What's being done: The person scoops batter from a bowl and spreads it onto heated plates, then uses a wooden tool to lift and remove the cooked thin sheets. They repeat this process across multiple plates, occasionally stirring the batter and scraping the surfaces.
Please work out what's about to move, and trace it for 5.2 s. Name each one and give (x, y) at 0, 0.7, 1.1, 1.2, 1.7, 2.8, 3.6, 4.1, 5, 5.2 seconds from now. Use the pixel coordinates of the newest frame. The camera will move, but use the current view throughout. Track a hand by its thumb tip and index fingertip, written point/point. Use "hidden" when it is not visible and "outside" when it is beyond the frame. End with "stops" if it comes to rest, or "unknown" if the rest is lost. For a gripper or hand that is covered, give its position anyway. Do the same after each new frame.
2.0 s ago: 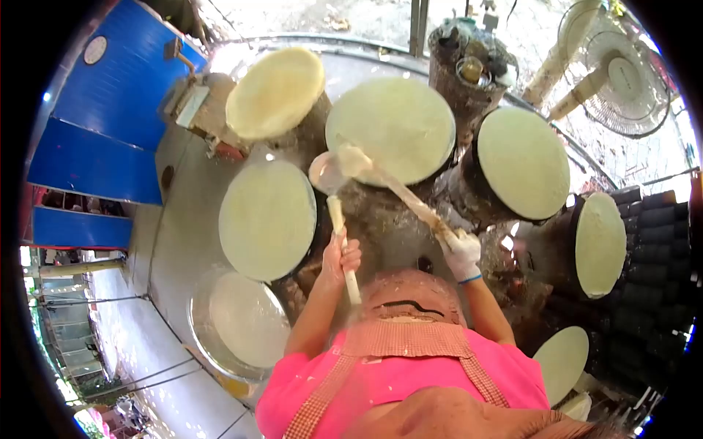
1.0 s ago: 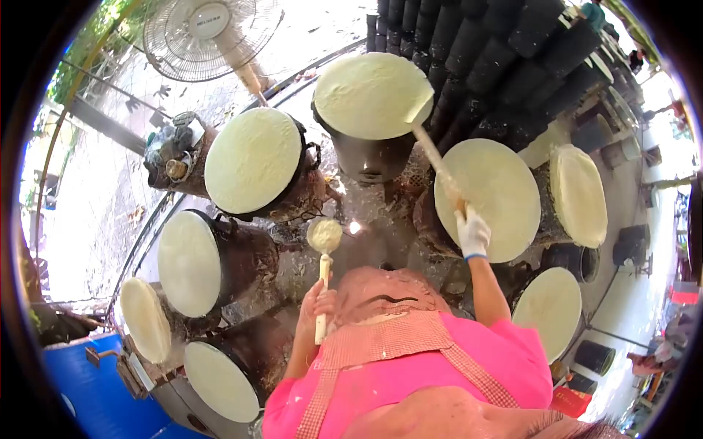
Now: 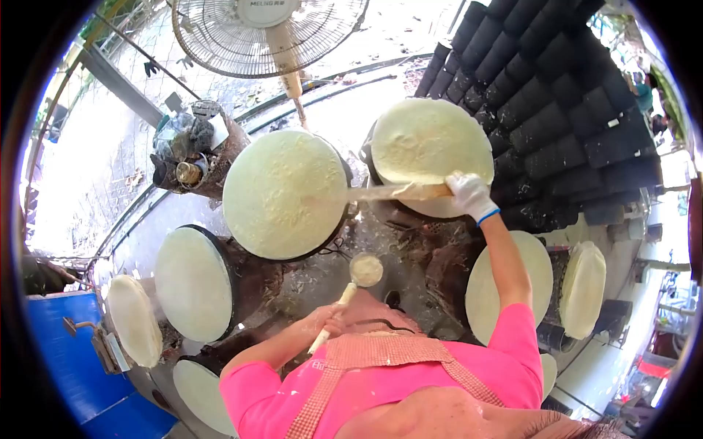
metal ladle with pale handle: (348, 294) (372, 281) (432, 301) (446, 311) (458, 328) (307, 318) outside outside outside outside
long flat wooden spreader: (384, 193) (600, 65) (644, 308) (642, 321) (614, 332) (360, 194) outside outside outside outside
thin round crepe: (431, 151) (520, 121) (603, 259) (603, 279) (577, 289) (583, 290) stops
left hand: (348, 296)/(341, 310) (365, 289)/(357, 299) (425, 306)/(427, 316) (439, 312)/(443, 322) (448, 334)/(456, 338) (307, 328)/(311, 333) outside outside outside outside
right hand: (454, 190)/(453, 185) (596, 151)/(593, 149) (636, 307)/(632, 309) (626, 322)/(623, 323) (592, 336)/(588, 340) (383, 262)/(387, 265) (291, 434)/(281, 425) outside outside outside

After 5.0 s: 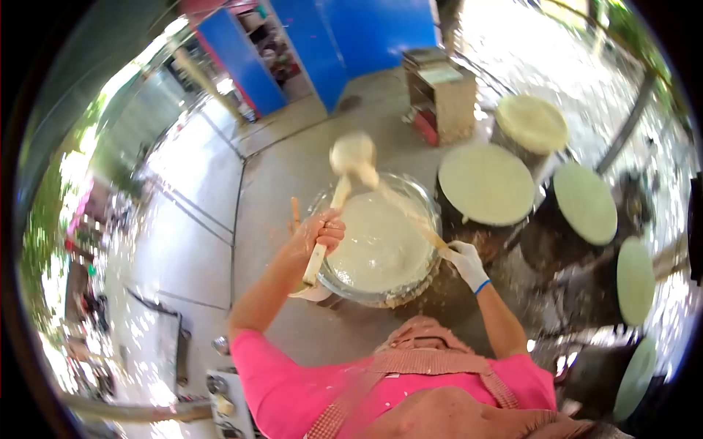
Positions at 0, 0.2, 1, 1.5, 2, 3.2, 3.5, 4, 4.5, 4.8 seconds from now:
metal ladle with pale handle: (338, 200) (407, 193) (651, 373) (653, 369) (656, 346) (640, 320) (635, 318) (637, 319) (632, 314) (635, 313)
long flat wooden spreader: (409, 211) (474, 230) (621, 432) hidden (645, 392) (647, 391) hidden (651, 378) (643, 372) (652, 369)
left hand: (335, 203)/(331, 210) (405, 211)/(393, 219) (649, 373)/(649, 374) (647, 363)/(654, 367) (650, 337)/(656, 340) (631, 322)/(638, 315) (628, 323)/(635, 313) (631, 328)/(636, 316) (625, 322)/(631, 310) (629, 323)/(632, 310)
right hand: (445, 250)/(448, 251) (504, 283)/(505, 283) outside (624, 418)/(623, 419) (635, 400)/(632, 404) (634, 406)/(631, 405) (635, 411)/(632, 410) (637, 403)/(634, 404) (629, 404)/(627, 402) (642, 397)/(640, 395)

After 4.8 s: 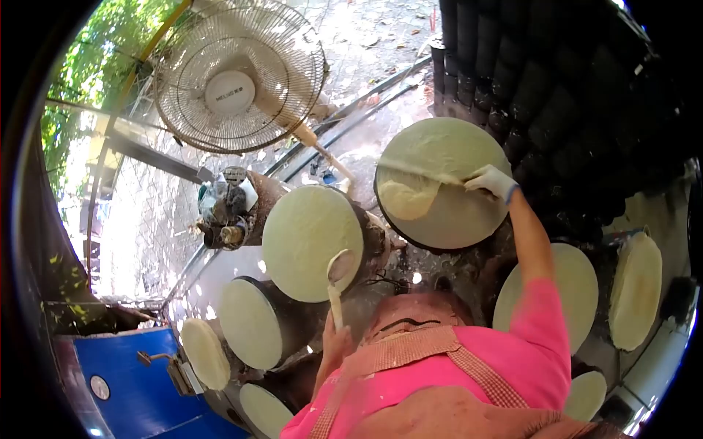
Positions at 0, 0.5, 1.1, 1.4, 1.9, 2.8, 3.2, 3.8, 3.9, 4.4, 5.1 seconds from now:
metal ladle with pale handle: (335, 301) (315, 301) (294, 321) (297, 325) (335, 306) (317, 301) (330, 287) (401, 240) (373, 258) (373, 340) (433, 418)
long flat wooden spreader: (426, 175) (480, 273) (399, 260) (442, 249) (443, 269) (451, 229) (468, 220) (440, 250) (439, 267) (421, 321) (542, 400)
thin round crepe: (584, 396) (584, 396) (584, 396) (584, 396) (584, 396) (584, 396) (584, 396) (584, 396) (584, 396) (584, 396) (562, 411)
left hand: (348, 327)/(332, 305) (317, 328)/(312, 304) (289, 347)/(294, 327) (296, 346)/(298, 344) (331, 318)/(322, 327) (314, 313)/(309, 324) (327, 295)/(326, 300) (402, 241)/(394, 250) (378, 266)/(374, 273) (370, 339)/(357, 351) (424, 416)/(434, 423)
right hand: (475, 189)/(470, 188) (480, 317)/(482, 308) (411, 290)/(420, 283) (435, 282)/(442, 278) (452, 297)/(458, 292) (460, 264)/(463, 258) (490, 251)/(493, 249) (450, 295)/(457, 294) (446, 309)/(453, 308) (425, 370)/(440, 363) (527, 426)/(535, 427)

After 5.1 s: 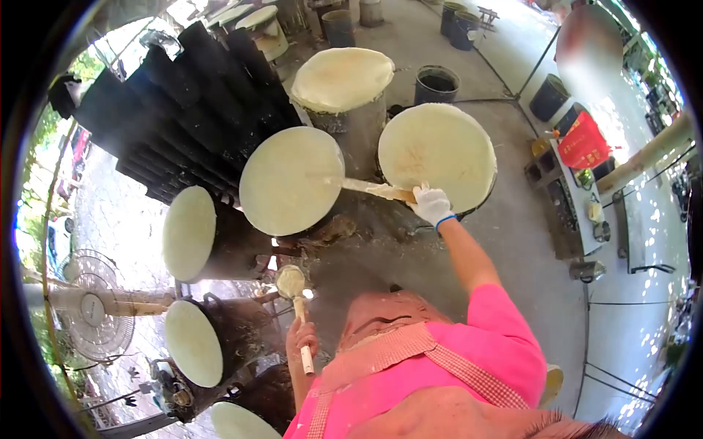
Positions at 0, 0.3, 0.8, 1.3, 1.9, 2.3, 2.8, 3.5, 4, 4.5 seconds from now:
metal ladle with pale handle: (299, 311) (299, 308) (275, 308) (262, 311) (279, 299) (305, 353) (468, 424) (504, 424) hidden outside
long flat wooden spreader: (368, 188) (373, 144) (370, 58) outside (392, 48) (295, 91) (378, 416) (477, 416) outside outside
thin round crepe: (437, 159) (439, 156) (439, 92) (328, 52) (341, 79) stops
left hand: (296, 318)/(306, 311) (296, 314)/(298, 320) (276, 315)/(278, 316) (262, 315)/(264, 319) (278, 298)/(280, 297) (308, 357)/(313, 360) (472, 418)/(472, 416) (502, 428)/(501, 426) unknown
right hand: (412, 204)/(420, 193) (436, 172)/(441, 169) (442, 61)/(445, 57) (369, 12)/(373, 16) (384, 79)/(387, 85) (331, 114)/(342, 108) (364, 374)/(353, 372) (474, 407)/(460, 404) outside (475, 426)/(467, 421)

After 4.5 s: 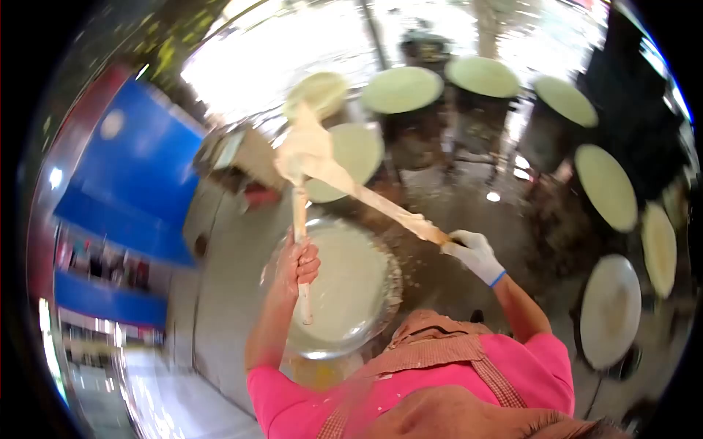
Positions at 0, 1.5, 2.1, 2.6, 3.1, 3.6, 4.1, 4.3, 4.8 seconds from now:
metal ladle with pale handle: (300, 219) (641, 268) (585, 258) (575, 258) (551, 259) (535, 260) (527, 262) (529, 266) (508, 253)
long flat wooden spreader: (387, 207) (624, 333) (625, 345) (621, 323) (629, 344) (632, 301) (619, 302) (608, 326) (582, 381)
left hand: (310, 239)/(307, 233) (626, 272)/(641, 264) (566, 257)/(584, 251) (554, 264)/(569, 252) (538, 279)/(543, 263) (525, 282)/(530, 264) (518, 283)/(521, 262) (522, 289)/(524, 268) (497, 270)/(503, 250)
right hand: (444, 250)/(445, 249) (609, 345)/(608, 346) (604, 350)/(603, 348) (609, 351)/(606, 347) (622, 354)/(619, 352) (624, 344)/(622, 339) (620, 346)/(618, 339) (615, 363)/(612, 359) (568, 426)/(567, 420)

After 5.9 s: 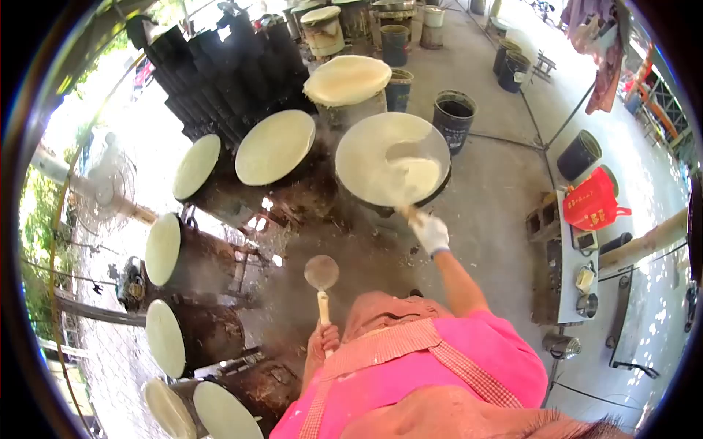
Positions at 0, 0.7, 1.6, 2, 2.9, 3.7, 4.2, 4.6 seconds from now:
metal ladle with pale handle: (324, 306) (351, 272) (310, 279) (334, 195) (272, 247) (270, 383) (225, 350) (181, 324)
long flat wooden spreader: (404, 206) (429, 120) (441, 149) (441, 185) (300, 207) (216, 341) (177, 295) (172, 259)
left hand: (326, 324)/(323, 336) (351, 292)/(346, 304) (310, 287)/(306, 297) (340, 202)/(333, 210) (273, 245)/(274, 246) (275, 381)/(272, 376) (232, 356)/(226, 346) (183, 324)/(184, 330)
right hand: (419, 218)/(423, 215) (450, 148)/(449, 150) (452, 174)/(453, 175) (457, 202)/(461, 200) (345, 232)/(347, 221) (234, 313)/(239, 306) (197, 278)/(203, 276) (192, 255)/(196, 254)

